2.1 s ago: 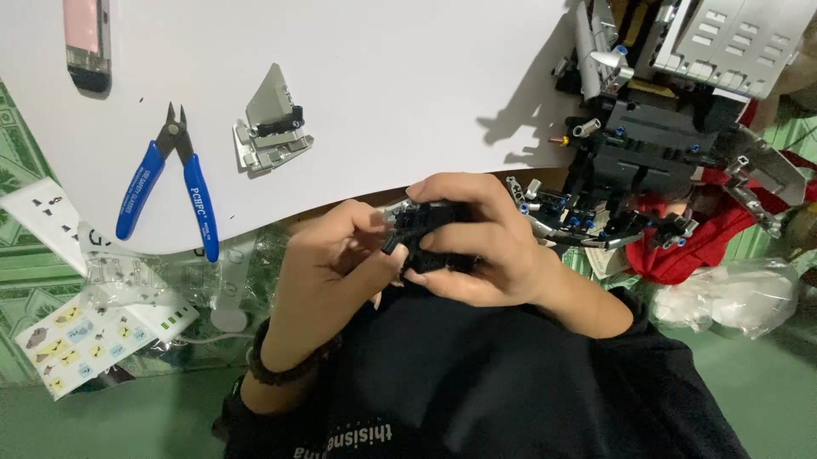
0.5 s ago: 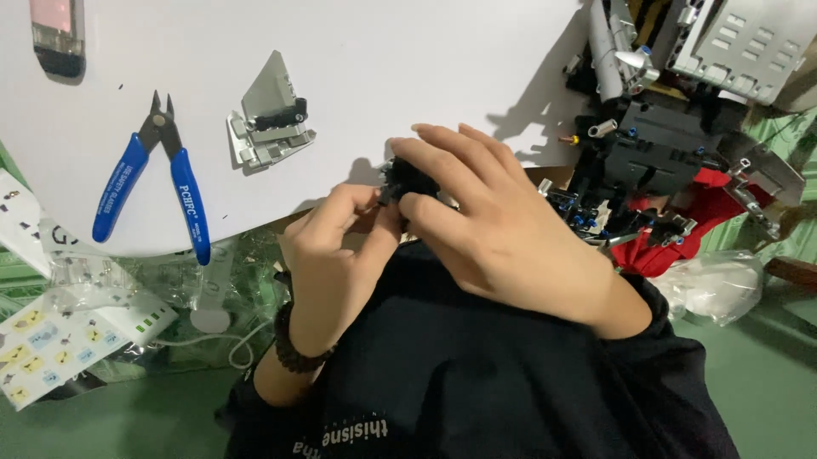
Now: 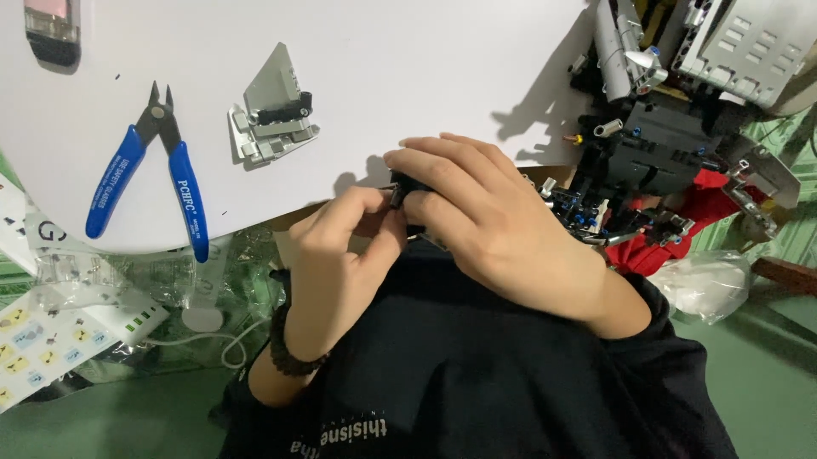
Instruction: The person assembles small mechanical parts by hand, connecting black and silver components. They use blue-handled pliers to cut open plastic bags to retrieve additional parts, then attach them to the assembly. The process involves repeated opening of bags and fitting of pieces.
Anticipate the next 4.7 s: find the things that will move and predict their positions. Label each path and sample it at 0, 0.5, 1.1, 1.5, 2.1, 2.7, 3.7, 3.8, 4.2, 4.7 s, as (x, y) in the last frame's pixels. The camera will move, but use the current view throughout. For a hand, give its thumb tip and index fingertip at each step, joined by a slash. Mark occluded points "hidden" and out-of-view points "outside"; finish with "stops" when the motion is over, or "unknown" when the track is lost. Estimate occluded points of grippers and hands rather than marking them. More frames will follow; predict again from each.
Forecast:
black and silver brick assembly: (408, 194) (424, 216) (426, 217) (426, 218) (431, 217) (432, 215) (421, 211) stops
left hand: (396, 216)/(391, 207) (390, 219)/(388, 213) (394, 226)/(392, 230) (394, 229)/(390, 236) (390, 225)/(394, 228) (380, 226)/(399, 217) (383, 228)/(380, 216) (384, 224)/(377, 212) (389, 222)/(386, 209) (386, 233)/(381, 215)
right hand: (419, 225)/(409, 196) (410, 217)/(432, 211) (411, 268)/(420, 229) (408, 263)/(415, 229) (416, 261)/(406, 225) (419, 257)/(407, 224) (397, 226)/(398, 215) (398, 223)/(398, 211) (398, 232)/(403, 204) (396, 239)/(399, 209)

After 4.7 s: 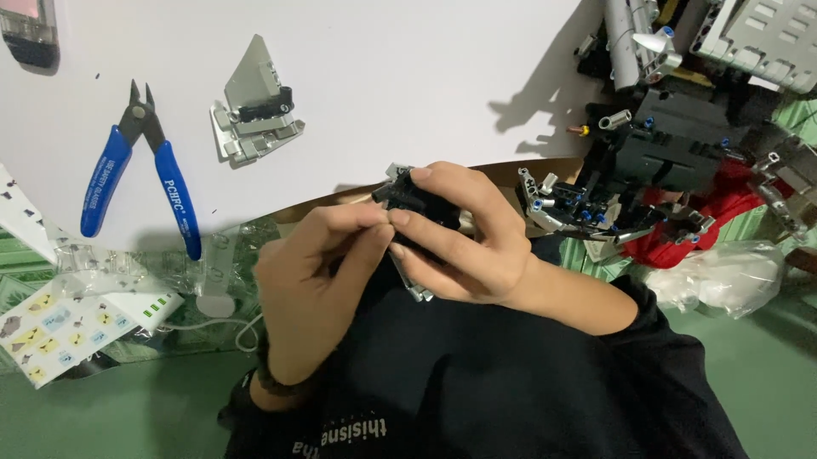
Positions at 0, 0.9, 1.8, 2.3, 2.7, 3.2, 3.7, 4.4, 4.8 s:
black and silver brick assembly: (423, 208) (411, 221) (422, 226) (423, 225) (423, 223) (422, 211) (382, 116) (397, 102) (397, 102)
left hand: (384, 234)/(379, 216) (380, 230)/(367, 213) (386, 230)/(379, 217) (383, 231)/(376, 220) (385, 230)/(383, 218) (352, 223)/(343, 205) (277, 207)/(272, 202) (359, 238)/(359, 201) (328, 120)/(244, 76)
right hand: (395, 240)/(398, 209) (393, 241)/(423, 205) (400, 252)/(440, 202) (395, 257)/(416, 225) (396, 251)/(415, 220) (397, 237)/(425, 204) (360, 125)/(377, 71) (372, 221)/(363, 208) (419, 201)/(402, 192)

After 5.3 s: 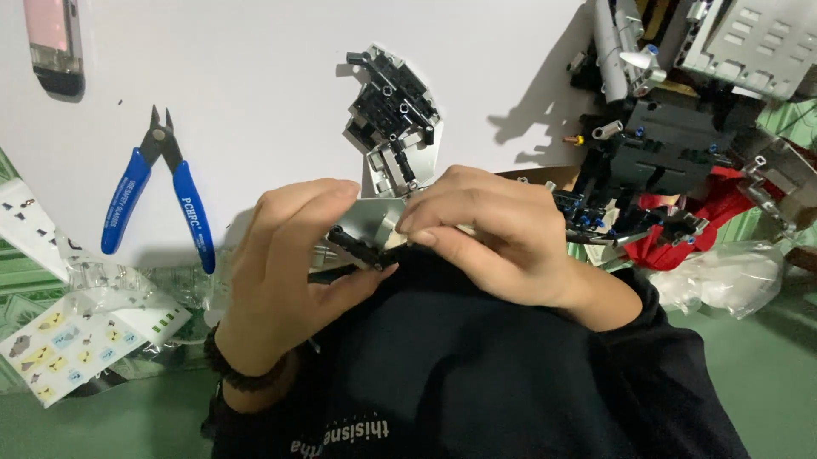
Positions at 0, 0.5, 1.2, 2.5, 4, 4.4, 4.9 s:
black and silver brick assembly: (394, 113) (394, 113) (394, 113) (394, 113) (435, 233) (430, 236) (437, 228)
small silver fin assembly: (361, 236) (385, 237) (384, 239) (298, 191) (334, 233) (339, 236) (346, 237)
left hand: (399, 256)/(348, 194) (411, 258)/(371, 191) (400, 258)/(369, 197) (346, 196)/(281, 147) (385, 261)/(315, 181) (367, 250)/(319, 195) (385, 249)/(281, 179)
right hand: (419, 239)/(414, 234) (430, 244)/(420, 236) (431, 279)/(415, 249) (390, 164)/(443, 59) (428, 269)/(425, 183) (430, 272)/(422, 197) (438, 263)/(446, 183)

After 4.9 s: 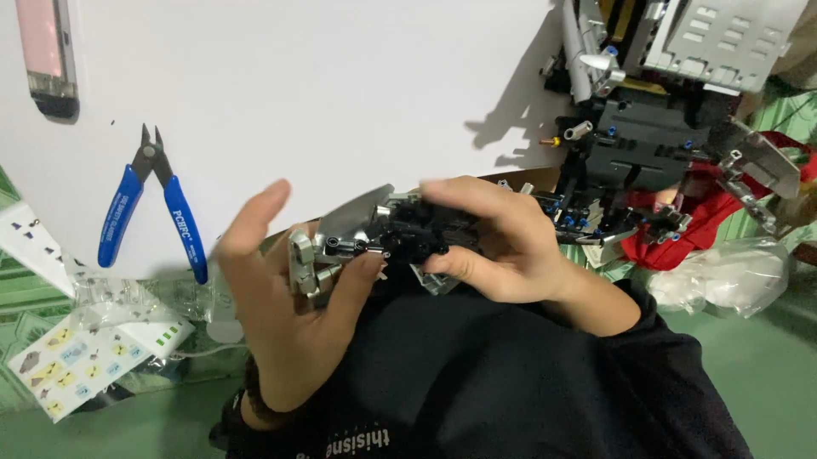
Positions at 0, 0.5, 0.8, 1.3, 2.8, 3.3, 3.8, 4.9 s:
black and silver brick assembly: (425, 233) (449, 235) (454, 234) (447, 225) (373, 141) stops
small silver fin assembly: (337, 244) (353, 246) (355, 250) (355, 237) (337, 179) (317, 214) stops
blue-handled pliers: (152, 186) (152, 186) (152, 186) (152, 186) (152, 186) (152, 186) (152, 186) (112, 252)
clear plastic bag marked G: hidden hidden hidden hidden (144, 315) (135, 279) (206, 343) (420, 373)
left hand: (377, 254)/(277, 193) (387, 265)/(354, 223) (389, 262)/(360, 239) (390, 251)/(367, 225) (30, 310)/(31, 308) (14, 275)/(15, 271) outside (133, 251)/(111, 227)
right hand: (429, 267)/(432, 190) (450, 268)/(455, 195) (446, 266)/(450, 196) (441, 259)/(436, 181) (370, 168)/(339, 149) (372, 315)/(335, 304) (530, 333)/(510, 302) (472, 320)/(438, 327)

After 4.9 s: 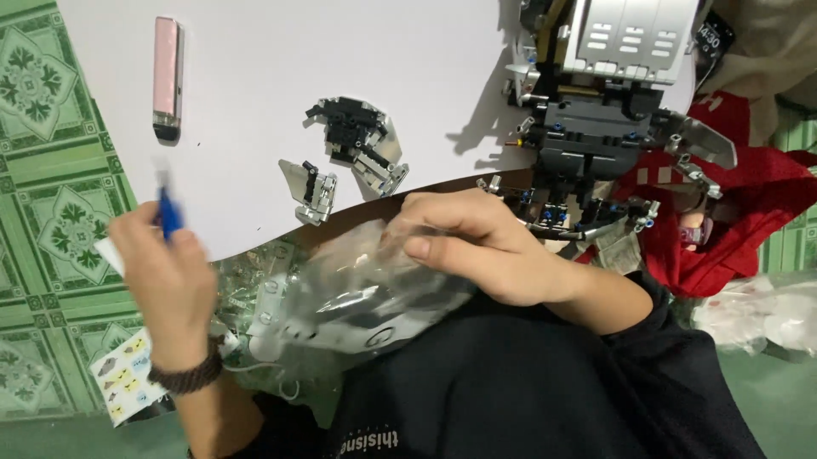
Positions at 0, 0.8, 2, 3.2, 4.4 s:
blue-handled pliers: (167, 210) (312, 277) (337, 281) (368, 279) (361, 271)
clear plastic bag marked G: (370, 293) (373, 298) (379, 302) (392, 299) (398, 283)
left hand: (186, 229)/(174, 210) (301, 333)/(301, 225) (320, 313)/(330, 229) (361, 298)/(359, 250) (348, 259)/(344, 225)
right hand: (416, 249)/(388, 257) (405, 280)/(447, 281) (408, 263)/(443, 283) (425, 271)/(426, 271) (431, 260)/(426, 245)

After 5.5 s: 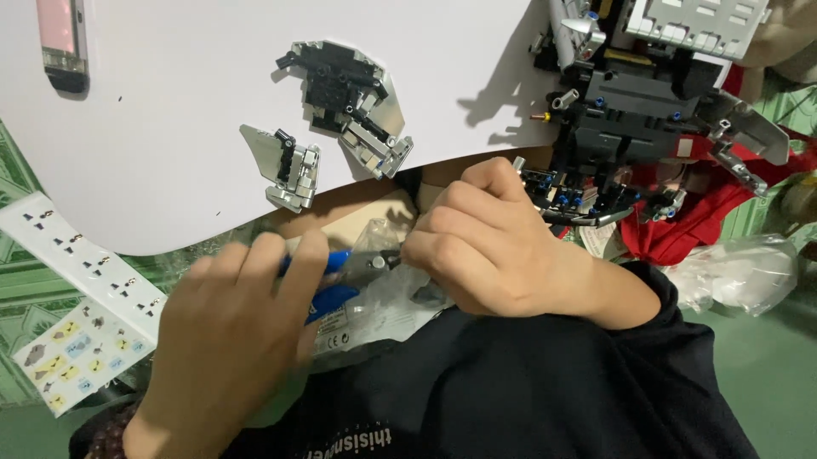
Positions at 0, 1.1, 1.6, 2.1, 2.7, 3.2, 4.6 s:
small silver fin assembly: (285, 166) (285, 166) (285, 166) (285, 166) (285, 166) (285, 166) (379, 256)
blue-handled pliers: (340, 275) (339, 293) (365, 311) (316, 310) (207, 254) (166, 160) (172, 150)
clear plastic bag marked G: (379, 300) (371, 320) (390, 336) (359, 348) (293, 310) (277, 285) hidden
left hand: (311, 278)/(310, 238) (309, 327)/(338, 212) (326, 311)/(358, 244) (318, 313)/(329, 242) (238, 257)/(226, 222) (210, 180)/(169, 122) (400, 289)/(381, 254)
right hand: (412, 232)/(406, 243) (419, 268)/(430, 273) (423, 283)/(434, 291) (382, 281)/(390, 289) (411, 225)/(409, 224) (339, 286)/(323, 276) (422, 250)/(417, 255)

